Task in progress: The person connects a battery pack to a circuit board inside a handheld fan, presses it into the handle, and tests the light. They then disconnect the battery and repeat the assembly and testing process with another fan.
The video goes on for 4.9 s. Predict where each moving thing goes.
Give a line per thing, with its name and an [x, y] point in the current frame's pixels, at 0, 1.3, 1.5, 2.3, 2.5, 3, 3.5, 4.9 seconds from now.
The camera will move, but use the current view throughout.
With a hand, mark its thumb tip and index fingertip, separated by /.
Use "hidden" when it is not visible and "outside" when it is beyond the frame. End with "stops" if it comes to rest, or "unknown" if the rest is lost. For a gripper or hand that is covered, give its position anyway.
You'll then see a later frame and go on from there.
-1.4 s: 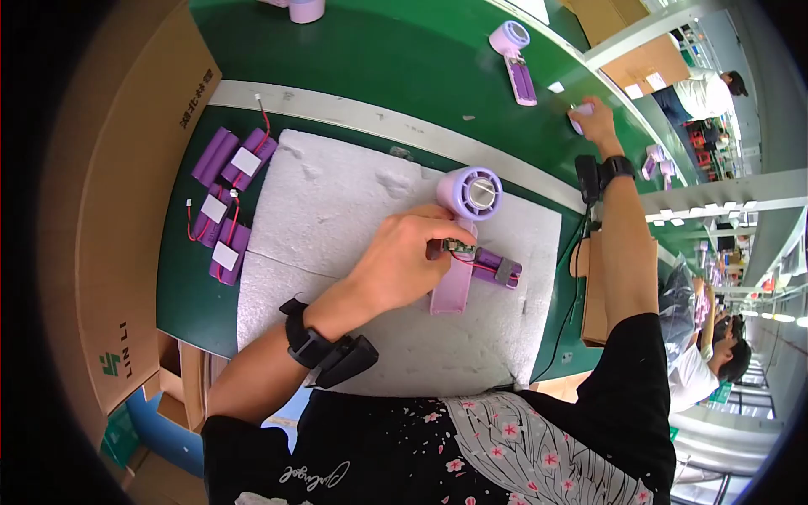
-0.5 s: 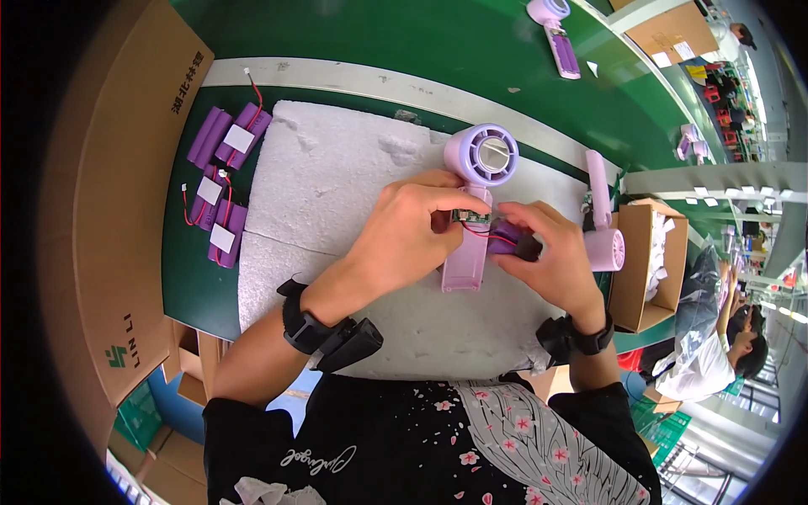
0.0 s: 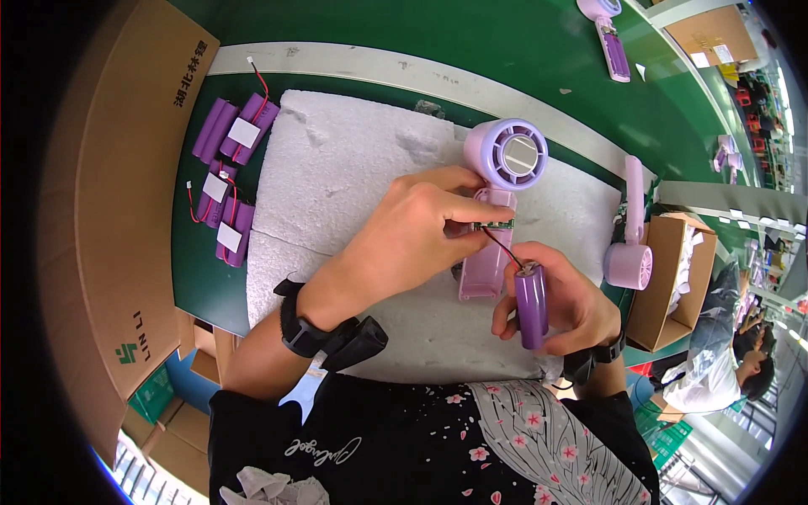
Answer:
purple handheld fan: [499, 196] [491, 202] [491, 201] [493, 199] [494, 199] [492, 201] [494, 201] [503, 225]
purple battery pack: [532, 306] [489, 275] [490, 273] [492, 271] [494, 271] [490, 267] [489, 268] [487, 289]
left hand: [473, 234]/[505, 212] [481, 235]/[510, 215] [481, 234]/[509, 213] [484, 234]/[508, 216] [487, 235]/[511, 214] [490, 254]/[515, 215] [486, 266]/[514, 214] [488, 272]/[523, 228]
right hand: [539, 358]/[507, 244] [498, 311]/[500, 262] [500, 308]/[502, 267] [499, 300]/[512, 279] [498, 298]/[514, 281] [501, 294]/[519, 270] [496, 300]/[511, 230] [502, 281]/[511, 256]

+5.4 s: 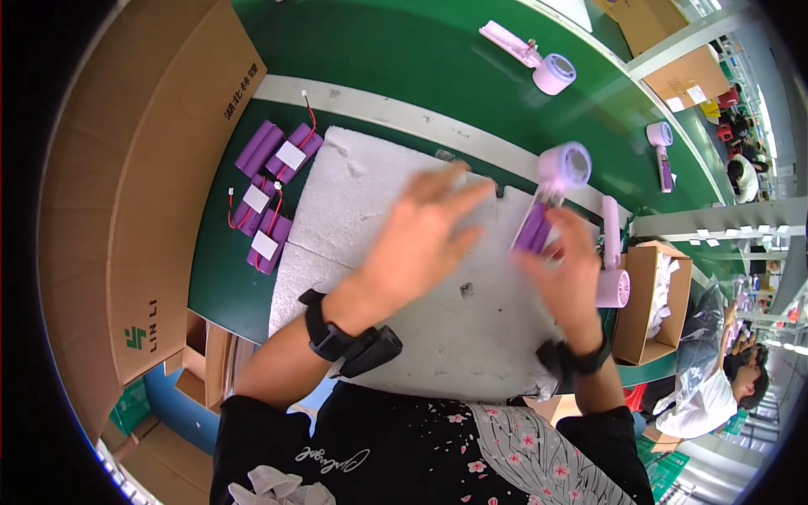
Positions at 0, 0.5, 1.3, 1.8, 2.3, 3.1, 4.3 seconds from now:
purple handheld fan: [550, 194] [637, 129] stops
purple battery pack: [534, 229] [574, 200] [637, 150] stops
purple handheld fan: [535, 62] [535, 62] [535, 62] [535, 62] [526, 240] [517, 246] [514, 254]
purple battery pack: [293, 153] [285, 151] [449, 230] [543, 280] [527, 309] stops
left hand: [470, 230]/[488, 181] [341, 136]/[340, 110] [462, 185]/[472, 164] [487, 281]/[495, 259] [480, 300]/[492, 277] [467, 286]/[486, 274] [472, 287]/[487, 275]
right hand: [527, 253]/[550, 215] [552, 75]/[587, 56] [531, 264]/[520, 211] [512, 288]/[527, 270] [498, 292]/[512, 288] [499, 295]/[510, 289] [499, 298]/[507, 289]

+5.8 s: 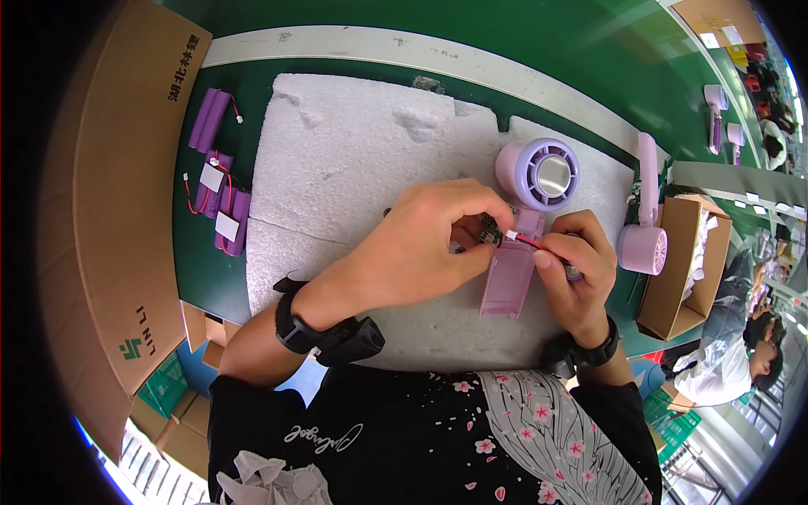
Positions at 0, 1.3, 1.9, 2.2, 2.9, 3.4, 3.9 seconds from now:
purple battery pack: [571, 265] [562, 270] [558, 269] [557, 271] [549, 256] stops
left hand: [489, 252]/[502, 229] [483, 260]/[494, 229] [487, 260]/[497, 224] [487, 256]/[502, 224] [494, 244]/[519, 218] [490, 235]/[512, 216] [490, 239]/[511, 221]
right hand: [525, 258]/[536, 241] [518, 258]/[522, 246] [519, 260]/[521, 249] [515, 260]/[518, 249] [513, 243]/[532, 216] [518, 241]/[536, 209] [513, 240]/[528, 207]

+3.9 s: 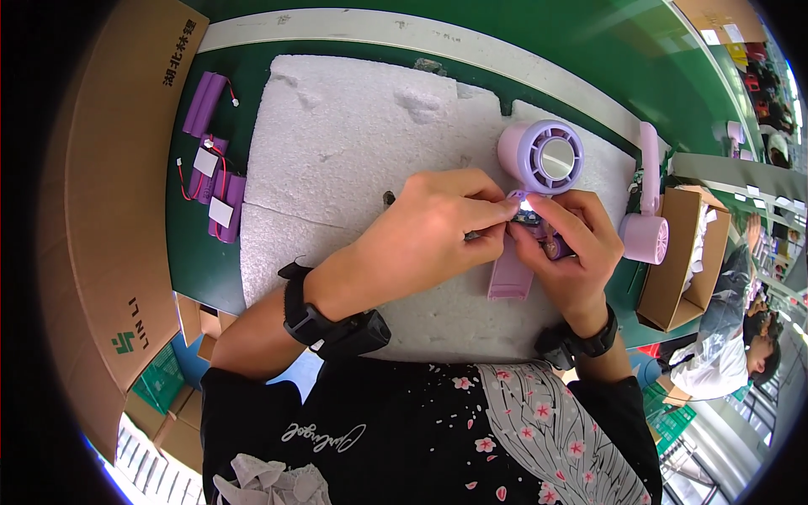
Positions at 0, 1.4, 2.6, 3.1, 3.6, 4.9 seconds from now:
purple battery pack: [557, 242] [562, 246] [559, 266] stops
right hand: [514, 228]/[530, 194] [532, 236]/[539, 212] [532, 250]/[532, 232] [531, 251]/[531, 232] [529, 254]/[531, 232] [534, 249]/[533, 226]

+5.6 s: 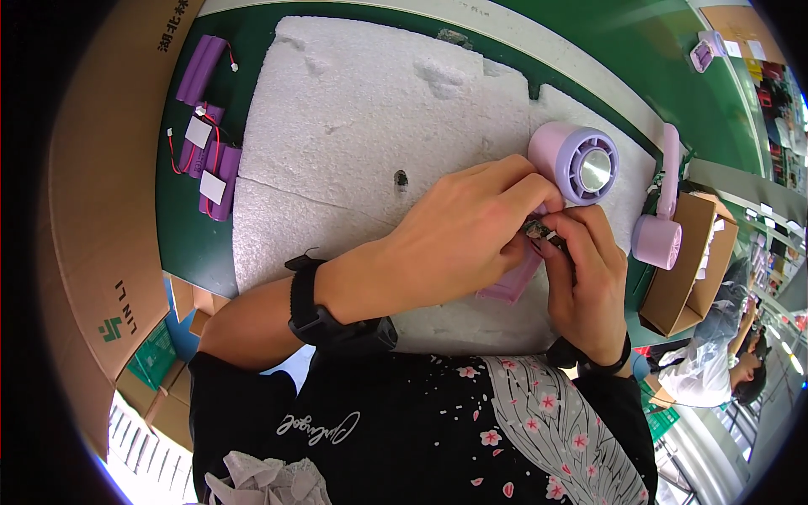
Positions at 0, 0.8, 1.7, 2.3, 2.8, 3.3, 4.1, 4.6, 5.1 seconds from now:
purple handheld fan: [553, 202] [554, 202] [547, 201] [546, 200] [544, 199] [531, 165] [525, 162] [518, 170] [499, 159]
purple battery pack: [568, 263] [580, 266] [585, 248] [584, 259] [579, 246] [564, 224] [552, 220] [540, 220] [537, 213]
left hand: [508, 233]/[548, 203] [503, 232]/[545, 207] [509, 213]/[551, 200] [513, 213]/[551, 207] [512, 223]/[557, 220] [486, 194]/[543, 185] [478, 195]/[529, 183] [478, 199]/[525, 189] [464, 190]/[507, 178]
right hand: [550, 242]/[549, 221] [542, 248]/[553, 228] [545, 240]/[546, 206] [542, 230]/[563, 225] [535, 245]/[562, 219] [569, 247]/[574, 213] [570, 242]/[575, 231] [556, 247]/[563, 237] [562, 236]/[572, 226]

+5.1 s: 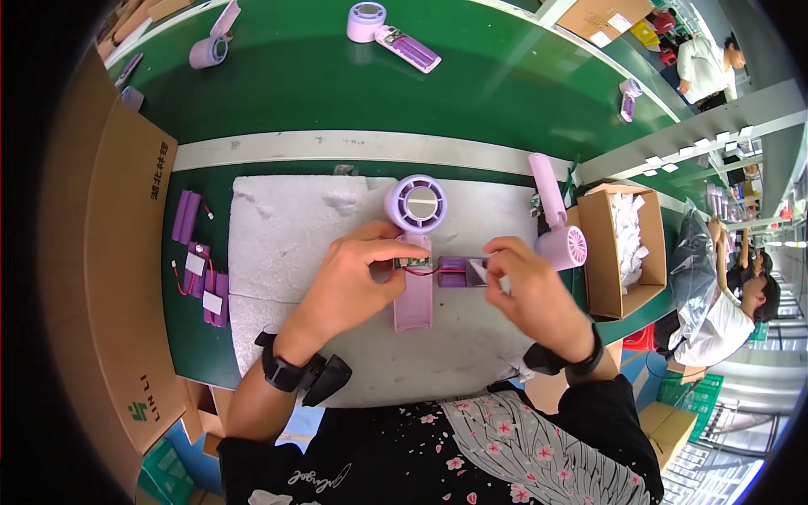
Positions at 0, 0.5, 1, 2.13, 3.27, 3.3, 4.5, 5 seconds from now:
purple handheld fan: [415, 241] [416, 241] [420, 236] [428, 238] [431, 237] [431, 237] [441, 234] [434, 232]
purple battery pack: [463, 271] [463, 271] [472, 314] [435, 314] [445, 306] [444, 305] [446, 295] [431, 294]
left hand: [398, 273]/[425, 253] [398, 272]/[425, 252] [406, 272]/[426, 246] [421, 272]/[436, 249] [419, 268]/[443, 244] [420, 267]/[443, 244] [428, 268]/[444, 243] [429, 291]/[442, 238]
right hand: [492, 281]/[494, 270] [479, 287]/[474, 249] [474, 334]/[440, 255] [449, 342]/[429, 294] [459, 336]/[446, 298] [459, 335]/[446, 297] [456, 323]/[476, 304] [438, 320]/[449, 279]

